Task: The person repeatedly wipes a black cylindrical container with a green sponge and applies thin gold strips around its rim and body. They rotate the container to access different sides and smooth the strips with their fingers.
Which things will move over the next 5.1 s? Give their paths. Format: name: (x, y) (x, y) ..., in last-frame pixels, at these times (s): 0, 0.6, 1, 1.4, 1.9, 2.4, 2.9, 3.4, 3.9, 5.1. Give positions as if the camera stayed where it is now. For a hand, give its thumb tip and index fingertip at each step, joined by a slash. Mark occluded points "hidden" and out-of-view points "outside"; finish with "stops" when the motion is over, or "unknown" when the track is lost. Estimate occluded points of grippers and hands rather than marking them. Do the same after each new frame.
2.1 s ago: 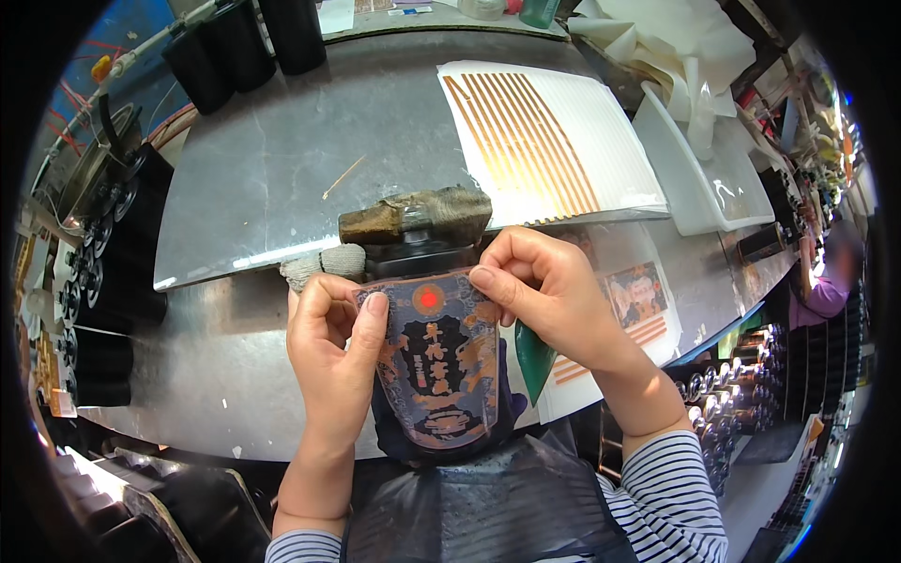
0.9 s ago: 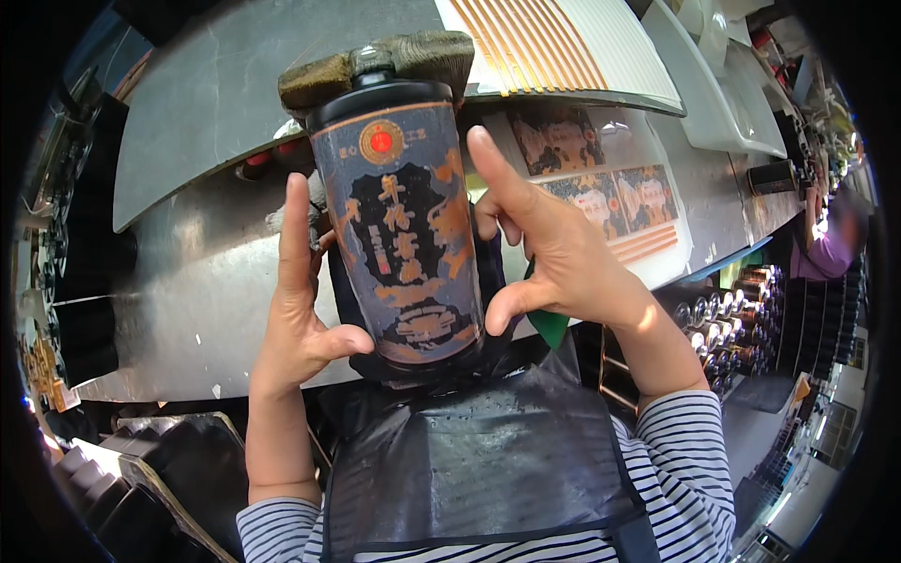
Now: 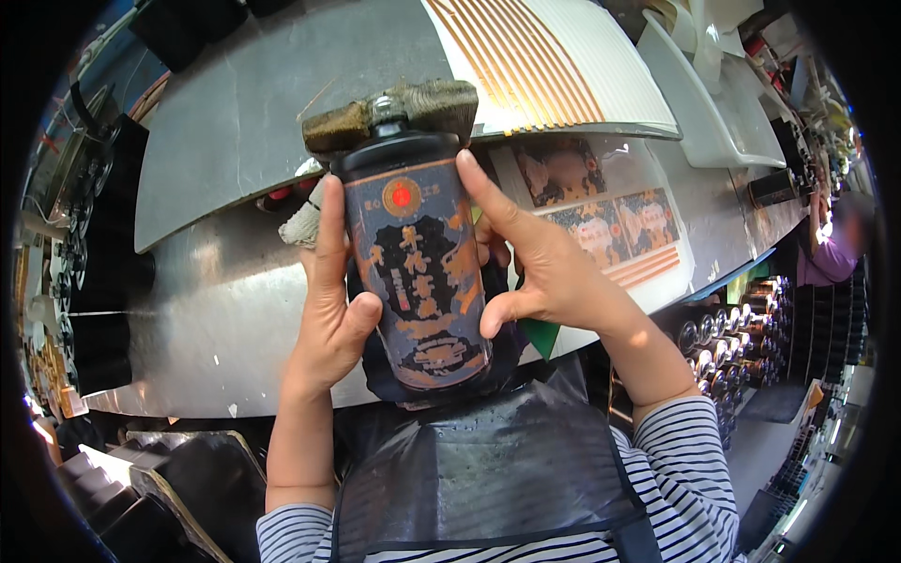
black cylindrical bottle: (417, 265) (415, 260) (415, 265) (417, 268) (414, 279) (397, 291) (393, 259) (425, 273) (414, 274) (408, 272)
ornate gold and grey label: (418, 274) (420, 267) (417, 274) (417, 277) (440, 282) (427, 284) (411, 237) (441, 280) (418, 280) (407, 276)
green squeegee: (539, 335) (540, 333) (552, 344) (539, 351) (618, 203) (346, 107) (378, 318) (444, 455) (401, 229) (397, 144)
left hand: (376, 306)/(333, 186) (382, 309)/(331, 192) (379, 399)/(319, 213) (401, 406)/(346, 220) (461, 390)/(358, 255) (424, 363)/(359, 265) (318, 343)/(318, 294) (395, 382)/(338, 300) (436, 375)/(355, 286) (438, 372)/(373, 289)
right hand: (473, 347)/(466, 156) (475, 355)/(459, 160) (490, 367)/(465, 172) (486, 373)/(460, 178) (634, 125)/(584, 144) (389, 101)/(346, 66) (431, 310)/(411, 308) (476, 408)/(468, 399) (440, 247)/(422, 223) (436, 198)/(422, 173)

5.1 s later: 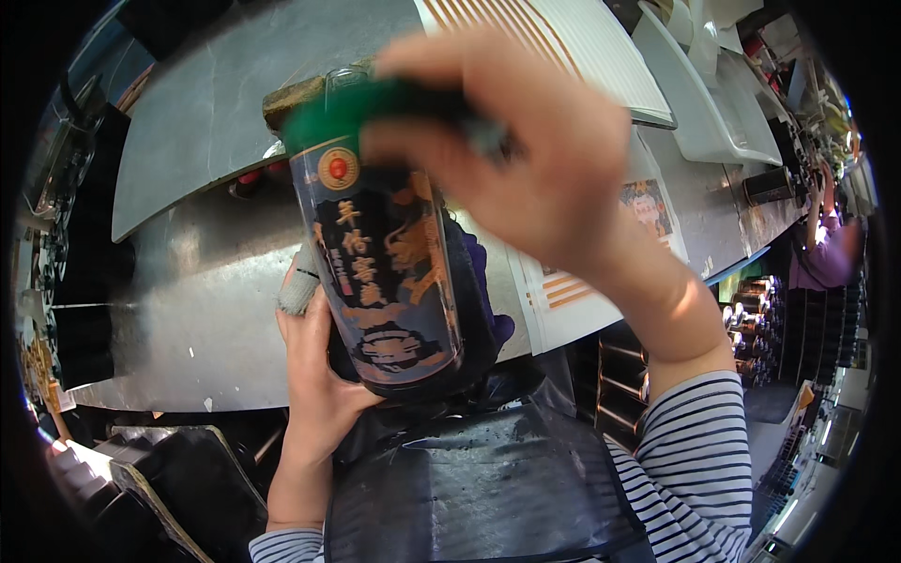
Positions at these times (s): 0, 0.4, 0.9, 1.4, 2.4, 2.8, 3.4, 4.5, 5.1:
ornate gold and grey label: (374, 260) (371, 255) (372, 267) (389, 264) (419, 257) stops
green squeegee: (359, 110) (421, 72) (385, 179) (430, 431) (335, 125) (379, 453) hidden (645, 369) (541, 205)
thin gold strip: hidden hidden hidden hidden hidden (642, 317) (613, 301) (639, 354) (358, 111)
left hand: (413, 367)/(345, 277) (408, 368)/(337, 271) (398, 357)/(359, 270) (401, 361)/(344, 268) (309, 359)/(270, 293) (278, 358)/(248, 298) (345, 414)/(355, 373) (519, 346)/(513, 350) (317, 166)/(299, 175)
right hand: (402, 170)/(384, 139) (438, 110)/(451, 78) (439, 211)/(432, 185) (466, 407)/(453, 416) (366, 167)/(364, 135) (417, 450)/(408, 446) (562, 347)/(567, 329) (578, 326)/(561, 314) (428, 131)/(448, 143)

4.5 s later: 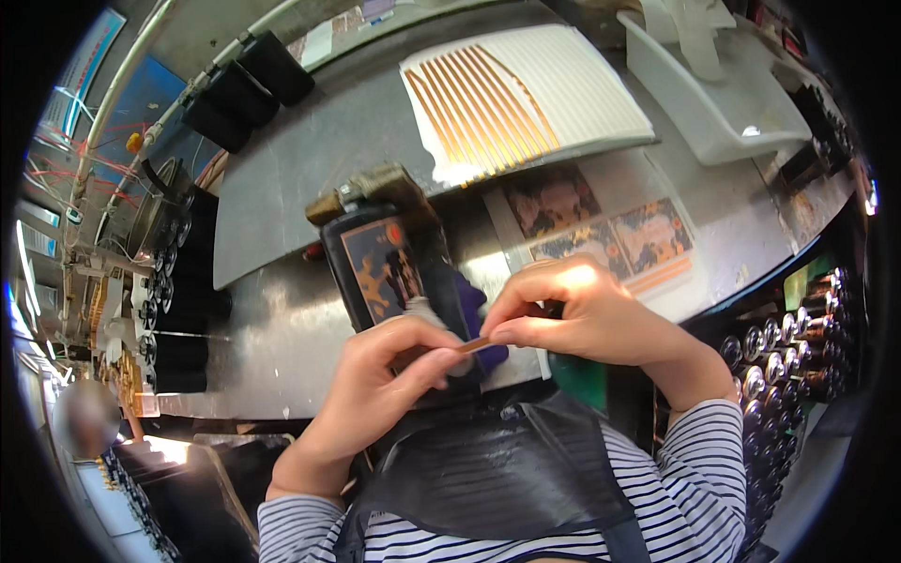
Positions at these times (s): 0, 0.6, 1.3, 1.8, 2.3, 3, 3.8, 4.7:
green squeegee: (580, 377) (463, 253) (463, 252) (461, 248) (458, 250) (461, 242) (458, 239) (485, 238)
thin gold strip: (476, 345) (344, 217) (347, 225) (370, 225) (370, 228) (367, 223) (358, 223) (385, 217)
left hand: (454, 349)/(458, 354) (343, 242)/(335, 247) (331, 228)/(324, 214) (337, 220)/(337, 198) (340, 229)/(337, 202) (338, 226)/(341, 212) (328, 244)/(322, 219) (392, 288)/(369, 223)
right hand: (502, 337)/(497, 329) (401, 214)/(418, 218) (405, 215)/(424, 213) (412, 213)/(429, 209) (413, 214)/(429, 209) (415, 205)/(426, 205) (412, 205)/(426, 205) (432, 192)/(443, 202)

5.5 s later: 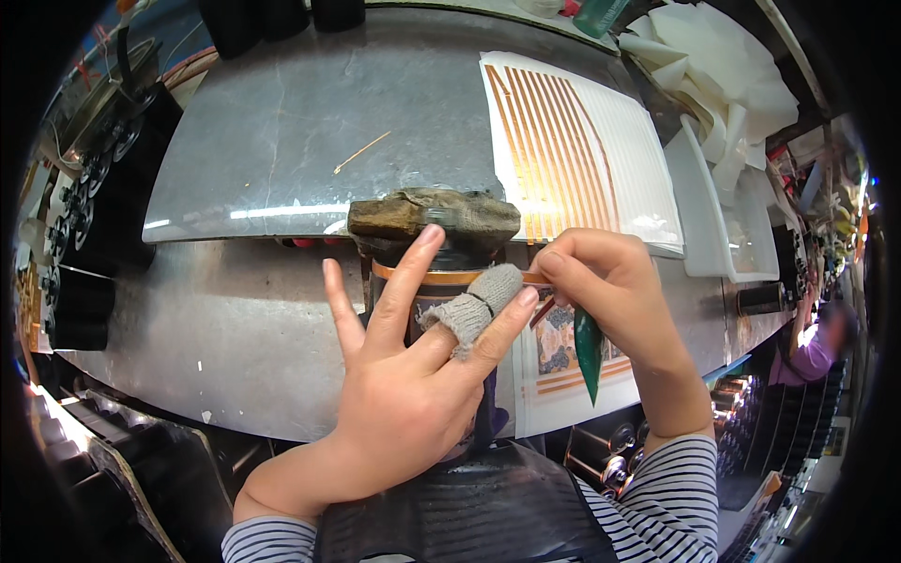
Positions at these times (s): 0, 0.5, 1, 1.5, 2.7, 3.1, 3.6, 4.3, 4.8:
black cylindrical bottle: (450, 331) (447, 354) (426, 351) (440, 337) (439, 363) (469, 342) (440, 356) (428, 358) (429, 357)
ornate gold and grey label: (454, 374) (450, 372) (422, 367) hidden hidden hidden hidden hidden hidden
green squeegee: (587, 349) (584, 354) (574, 353) (582, 345) (565, 355) (568, 350) (546, 360) (518, 438) hidden
thin gold strip: (453, 279) (470, 283) (438, 280) (442, 275) (447, 273) (484, 271) (446, 284) (426, 272) (425, 281)
left hand: (450, 362)/(500, 286) (434, 373)/(432, 281) (452, 370)/(356, 257) (440, 354)/(492, 287) (412, 361)/(398, 271) (454, 369)/(455, 258) (420, 366)/(413, 285) (406, 357)/(362, 261) (417, 279)/(415, 261)
right hand: (535, 266)/(531, 276) (530, 274)/(530, 282) (515, 279)/(520, 281) (539, 262)/(533, 273) (514, 273)/(519, 280) (525, 259)/(516, 272) (492, 281)/(494, 282) (492, 361)/(492, 293) (465, 349)/(461, 272)

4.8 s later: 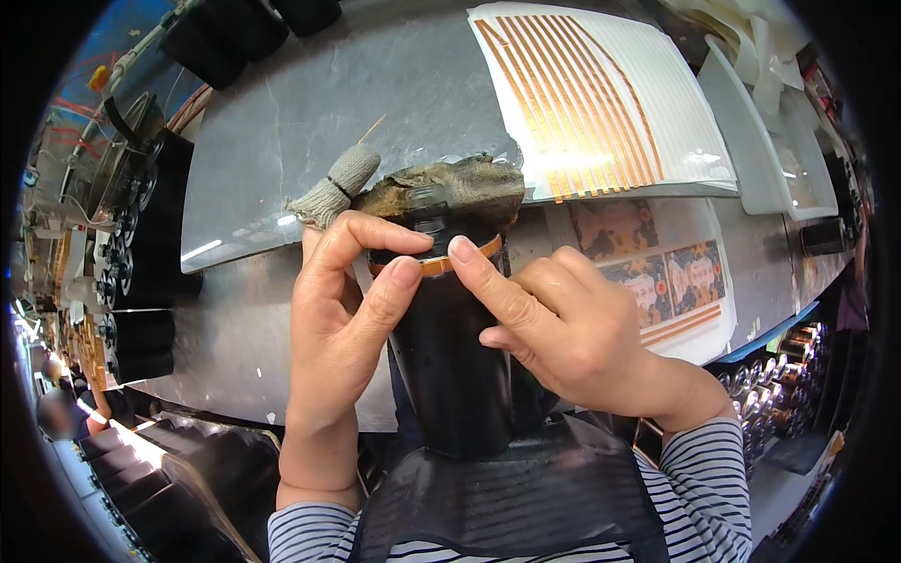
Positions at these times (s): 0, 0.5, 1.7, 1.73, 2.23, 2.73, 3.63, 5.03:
ornate gold and grey label: hidden hidden hidden hidden hidden (493, 350) (444, 357) (475, 359)
green squeegee: hidden hidden hidden hidden (634, 259) (524, 276) (535, 272) (550, 368)
thin gold strip: (436, 265) (435, 274) (461, 270) (460, 272) (439, 242) (424, 245) (428, 254) (451, 244)
left hand: (417, 267)/(417, 247) (419, 265)/(417, 254) (445, 252)/(418, 260) (448, 253)/(421, 262) (357, 286)/(341, 236) (438, 345)/(374, 242) (355, 318)/(409, 276) (422, 277)/(402, 235)
right hand: (492, 332)/(464, 252) (484, 340)/(481, 237) (485, 344)/(483, 240) (485, 343)/(481, 241) (644, 204)/(604, 200) (528, 234)/(534, 209) (540, 233)/(548, 210) (508, 311)/(532, 310)

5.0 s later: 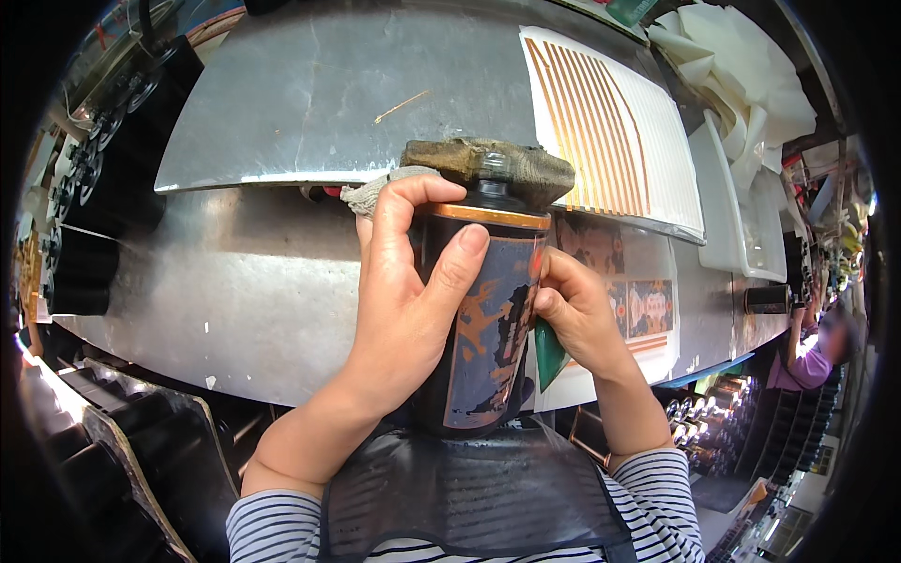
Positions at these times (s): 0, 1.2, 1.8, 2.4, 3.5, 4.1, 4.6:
black cylindrical bottle: (479, 317) (478, 316) (466, 303) (463, 308) (493, 315) (467, 319) (502, 352)
ornate gold and grey label: (491, 331) (492, 329) (471, 310) (457, 306) (494, 325) (435, 326) hidden
green squeegee: (548, 352) (539, 366) (536, 417) (536, 408) (551, 414) (551, 438) (561, 428)
thin gold strip: (489, 217) (491, 204) (492, 181) (491, 179) (526, 223) (485, 211) (492, 220)
left hand: (479, 234)/(454, 194) (504, 223)/(451, 184) (435, 397)/(416, 277) (402, 397)/(363, 255) (485, 306)/(509, 224) (456, 286)/(399, 200) (491, 296)/(568, 241)
right hand: (521, 292)/(532, 298) (518, 293)/(535, 305) (509, 361)/(512, 340) (507, 372)/(542, 281) (503, 390)/(522, 261) (494, 420)/(516, 282) (520, 378)/(533, 292)

